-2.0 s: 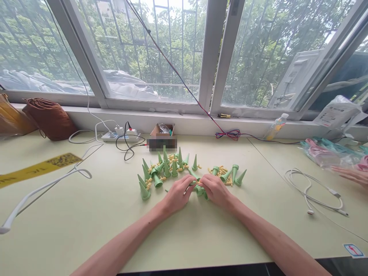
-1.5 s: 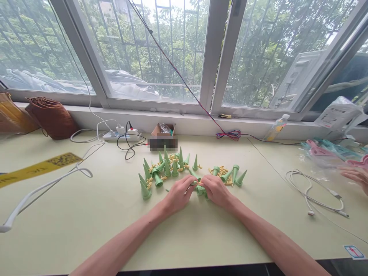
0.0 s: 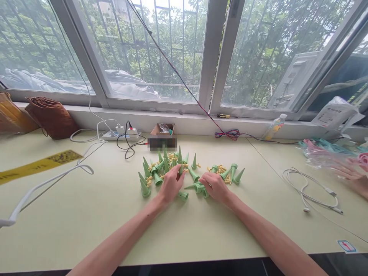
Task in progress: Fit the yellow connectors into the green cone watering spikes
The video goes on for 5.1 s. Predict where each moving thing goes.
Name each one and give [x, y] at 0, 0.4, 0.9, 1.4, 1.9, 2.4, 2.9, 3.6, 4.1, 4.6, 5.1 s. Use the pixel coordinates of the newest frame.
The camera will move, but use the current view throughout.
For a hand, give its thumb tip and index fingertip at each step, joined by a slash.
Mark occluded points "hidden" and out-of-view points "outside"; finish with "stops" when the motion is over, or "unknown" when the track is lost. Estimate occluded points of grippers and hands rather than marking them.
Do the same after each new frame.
green cone watering spike: [183, 195] [183, 195] [183, 195] [183, 195] [183, 195] [183, 195] [189, 194] [189, 189] [196, 183] [201, 177] [200, 175]
left hand: [185, 172]/[185, 171] [181, 171]/[181, 166] [181, 169]/[178, 164] [192, 181]/[193, 184] [193, 182]/[189, 191] [195, 186]/[184, 194] [197, 194]/[184, 198] [195, 187]/[190, 190] [196, 187]/[193, 191] [196, 182]/[197, 180] [199, 186]/[198, 180]
right hand: [201, 179]/[206, 187] [202, 178]/[205, 186] [204, 175]/[202, 181] [206, 173]/[203, 177] [207, 172]/[204, 174] [203, 175]/[200, 177] [202, 176]/[200, 179] [199, 182]/[198, 180] [200, 181]/[195, 178] [204, 175]/[198, 169] [203, 176]/[196, 165]

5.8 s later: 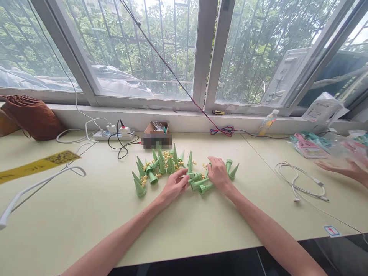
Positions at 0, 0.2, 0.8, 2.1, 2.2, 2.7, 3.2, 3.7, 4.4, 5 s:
small yellow connector: hidden hidden [206, 165] [196, 167] [195, 167] [197, 167] [196, 169] [196, 169] [196, 174] [196, 176]
right hand: [209, 165]/[205, 158] [210, 165]/[206, 159] [205, 167]/[204, 166] [199, 174]/[195, 171] [199, 174]/[195, 172] [200, 173]/[196, 173] [200, 173]/[197, 173] [200, 173]/[196, 173] [199, 173]/[200, 178] [199, 174]/[200, 180]

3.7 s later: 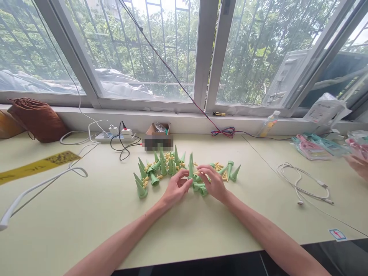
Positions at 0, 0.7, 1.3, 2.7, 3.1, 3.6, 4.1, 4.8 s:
small yellow connector: [197, 170] [198, 175] stops
right hand: [201, 174]/[198, 174] [201, 175]/[202, 179] [200, 175]/[202, 181] [197, 180]/[195, 178] [196, 180]/[195, 179] [200, 178]/[199, 183] [199, 177]/[198, 178] [200, 177]/[200, 180]

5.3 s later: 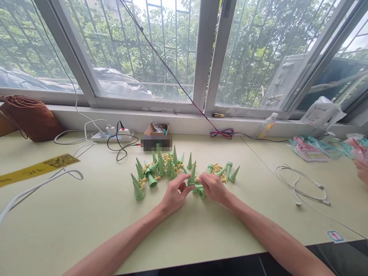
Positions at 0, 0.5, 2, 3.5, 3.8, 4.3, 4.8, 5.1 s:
right hand: [200, 179]/[202, 186] [198, 178]/[198, 181] [198, 179]/[200, 185] [194, 185]/[193, 181] [195, 184]/[193, 182] [196, 185]/[195, 185] stops

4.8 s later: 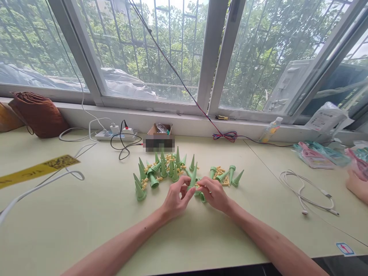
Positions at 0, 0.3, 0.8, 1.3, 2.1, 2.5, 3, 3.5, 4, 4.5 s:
green cone watering spike: [194, 177] [194, 178] [196, 179] [198, 184] [193, 175] [193, 173] [194, 175] [196, 182] [192, 173] [192, 172]
left hand: [195, 190]/[194, 185] [195, 191]/[193, 186] [195, 191]/[195, 183] [194, 190]/[198, 186] [195, 185]/[194, 182] [193, 182]/[194, 182] [196, 187]/[194, 183] [193, 189]/[199, 186] [194, 185]/[195, 182] [194, 182]/[195, 186]
right hand: [200, 187]/[198, 189] [201, 187]/[199, 189] [202, 185]/[199, 189] [203, 183]/[202, 191] [199, 184]/[196, 179] [200, 183]/[197, 179] [201, 184]/[199, 185] [201, 186]/[202, 191] [199, 186]/[197, 182] [200, 186]/[197, 185]

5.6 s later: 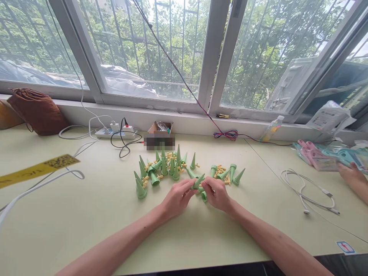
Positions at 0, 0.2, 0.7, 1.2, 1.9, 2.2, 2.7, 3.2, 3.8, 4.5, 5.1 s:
green cone watering spike: [198, 182] [200, 183] [195, 172] [196, 174] stops
small yellow connector: [201, 186] [201, 189] [199, 179] [198, 181] [198, 183] [199, 183] [199, 182] [199, 181] [199, 182] stops
left hand: [195, 190]/[202, 183] [195, 191]/[203, 183] [194, 184]/[196, 177] [194, 184]/[197, 180] [196, 182]/[196, 192] [197, 183]/[196, 191] [194, 186]/[198, 182] [195, 186]/[198, 186] [196, 185]/[200, 185] [197, 185]/[202, 184] [198, 184]/[203, 182]
right hand: [204, 183]/[207, 193] [204, 182]/[207, 192] [201, 180]/[203, 187] [201, 182]/[207, 190] [202, 184]/[201, 190] [202, 184]/[204, 193] [200, 182]/[206, 192] [200, 183]/[207, 193] [200, 184]/[207, 194] [197, 187]/[204, 194] [196, 189]/[203, 193]

